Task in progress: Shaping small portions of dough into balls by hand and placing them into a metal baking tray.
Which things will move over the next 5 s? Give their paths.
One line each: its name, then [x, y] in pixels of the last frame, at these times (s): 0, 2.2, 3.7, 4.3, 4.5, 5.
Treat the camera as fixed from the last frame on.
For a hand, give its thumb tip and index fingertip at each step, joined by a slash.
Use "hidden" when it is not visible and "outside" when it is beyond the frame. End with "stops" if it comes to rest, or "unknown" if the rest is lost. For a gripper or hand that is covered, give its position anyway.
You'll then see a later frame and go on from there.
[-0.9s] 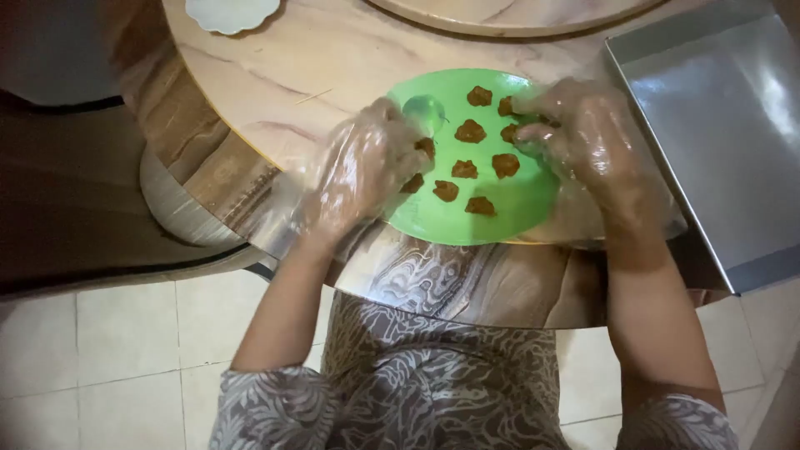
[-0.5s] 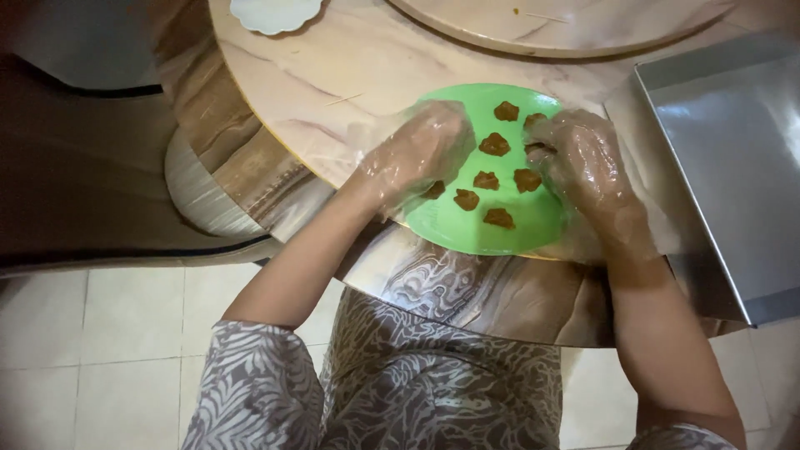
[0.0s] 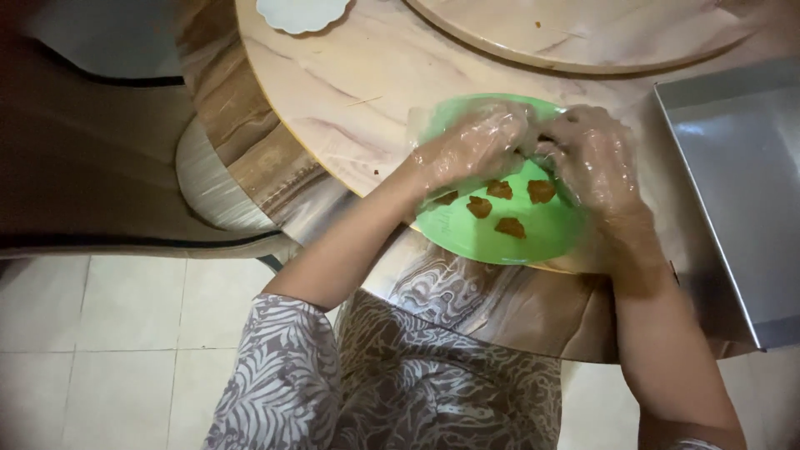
brown dough piece: [499, 189] [497, 185] [507, 172] [503, 169] stops
left hand: [525, 153]/[534, 138] [485, 176]/[515, 178] [487, 172]/[494, 174] [498, 161]/[514, 161] [468, 201]/[506, 199] [481, 222]/[485, 216]
right hand: [531, 145]/[536, 131] [554, 165]/[536, 147] [537, 189]/[528, 184] [542, 191]/[527, 186] [512, 234]/[483, 230] [502, 235]/[499, 226]

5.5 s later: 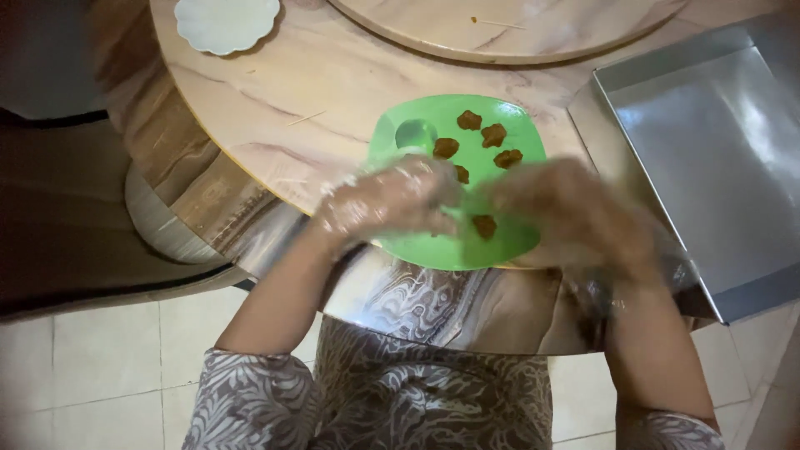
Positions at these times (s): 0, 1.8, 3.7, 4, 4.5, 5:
brown dough piece: [445, 148] [432, 137] hidden hidden hidden [430, 141]
left hand: [457, 233]/[449, 213] [442, 149]/[441, 133] [449, 165]/[459, 145] [464, 168]/[469, 148] [468, 129]/[468, 117] [401, 215]/[402, 211]
right hand: [564, 167]/[587, 161] [490, 106]/[471, 114] [510, 167]/[506, 160] [506, 170]/[502, 164] [488, 131]/[491, 131] [500, 245]/[450, 203]

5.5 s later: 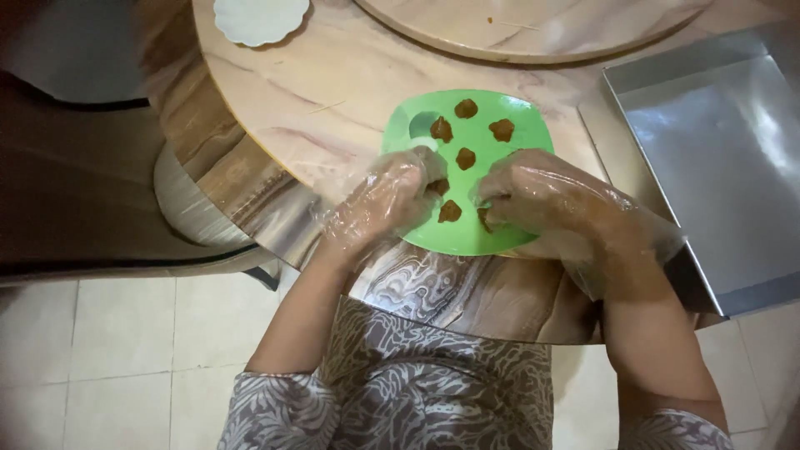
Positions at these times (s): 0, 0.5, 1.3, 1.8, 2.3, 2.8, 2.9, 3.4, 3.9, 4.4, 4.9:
left hand: [441, 190]/[438, 172] [467, 223]/[467, 194] [450, 114]/[454, 109] [431, 162]/[440, 153] [444, 173]/[442, 164] [445, 176]/[456, 172] [440, 185]/[454, 180] [440, 181]/[449, 179] [450, 178]/[458, 153] [427, 160]/[430, 159] [434, 153]/[437, 156]
right hand: [486, 206]/[472, 195] [504, 180]/[500, 163] [532, 163]/[534, 166] [525, 161]/[522, 160] [477, 169]/[468, 154] [466, 169]/[460, 162] [464, 162]/[457, 154] [454, 160]/[461, 160] [515, 133]/[512, 112] [498, 140]/[495, 129] [508, 124]/[505, 120]

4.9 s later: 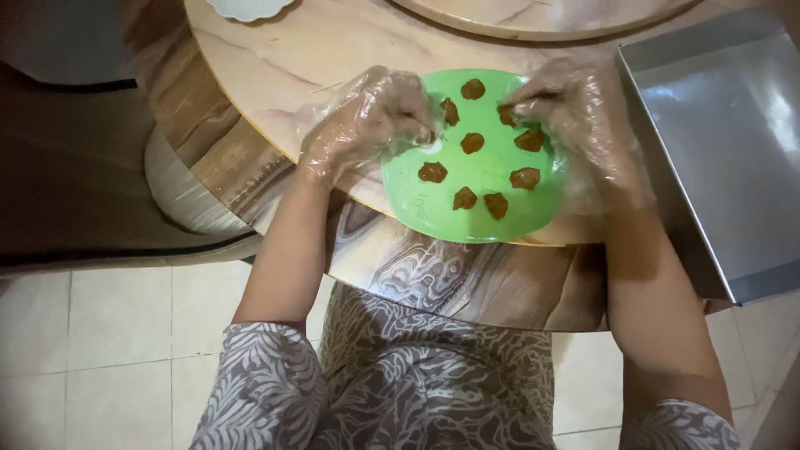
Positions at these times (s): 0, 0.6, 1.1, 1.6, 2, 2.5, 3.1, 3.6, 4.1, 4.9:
brown dough piece: [508, 114] [500, 109] [503, 114] [494, 120] [484, 126] [470, 134] [468, 149] hidden hidden hidden
left hand: [432, 132]/[436, 135] [433, 128]/[436, 128] [437, 131]/[443, 119] [413, 34]/[487, 16] [446, 77]/[505, 89] [425, 76]/[511, 95] [420, 77]/[511, 90] [410, 74]/[508, 82] [371, 57]/[477, 37] [431, 75]/[523, 84]
right hand: [509, 101]/[506, 96] [502, 103]/[499, 98] [501, 109]/[501, 111] [510, 85]/[507, 56] [466, 105]/[453, 85] [462, 131]/[452, 119] [463, 125]/[455, 120] [455, 142]/[436, 133] [440, 154]/[425, 161] [460, 168]/[437, 141]

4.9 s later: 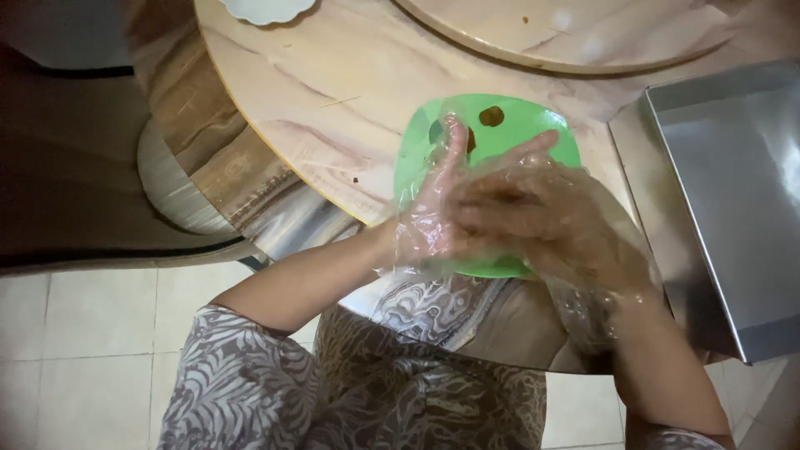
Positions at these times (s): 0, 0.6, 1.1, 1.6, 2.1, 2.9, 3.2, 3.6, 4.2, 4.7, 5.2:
brown dough piece: hidden [465, 212] [467, 204] hidden hidden [443, 172] [447, 174] [451, 175] [447, 185] [447, 182] [448, 178]
left hand: [458, 118]/[555, 139] [447, 124]/[539, 172] [426, 118]/[532, 117] [426, 113]/[531, 119] [404, 96]/[521, 86] [395, 84]/[508, 74] [406, 92]/[516, 83] [409, 85]/[518, 82] [420, 93]/[524, 96] [387, 89]/[491, 72] [412, 87]/[511, 83]
right hand: [491, 233]/[470, 206] [470, 205]/[467, 181] [469, 204]/[465, 175] [481, 167]/[498, 206] [459, 225]/[444, 190] [507, 203]/[493, 194] [461, 194]/[425, 175] [483, 187]/[479, 164] [473, 199]/[471, 181] [431, 223]/[421, 176] [471, 203]/[455, 153]

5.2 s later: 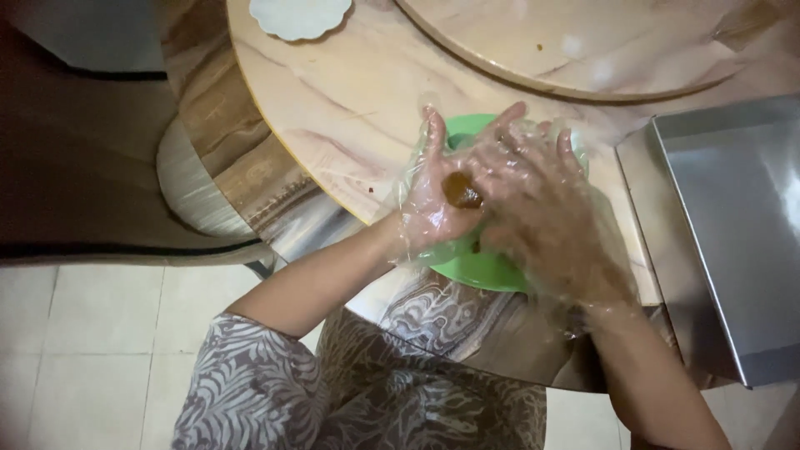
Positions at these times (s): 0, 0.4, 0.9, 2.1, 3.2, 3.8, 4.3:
brown dough piece: [461, 190] [442, 193] [451, 182] hidden [456, 207] [448, 185] hidden
left hand: [432, 103]/[524, 104] [416, 101]/[515, 94] [417, 92]/[512, 86] [410, 98]/[511, 92] [439, 110]/[537, 125] [399, 107]/[488, 87] [412, 105]/[509, 93]
right hand: [483, 214]/[469, 166] [448, 239]/[442, 175] [477, 225]/[463, 162] [437, 242]/[426, 189] [482, 226]/[479, 192] [457, 211]/[470, 177] [422, 250]/[444, 178]

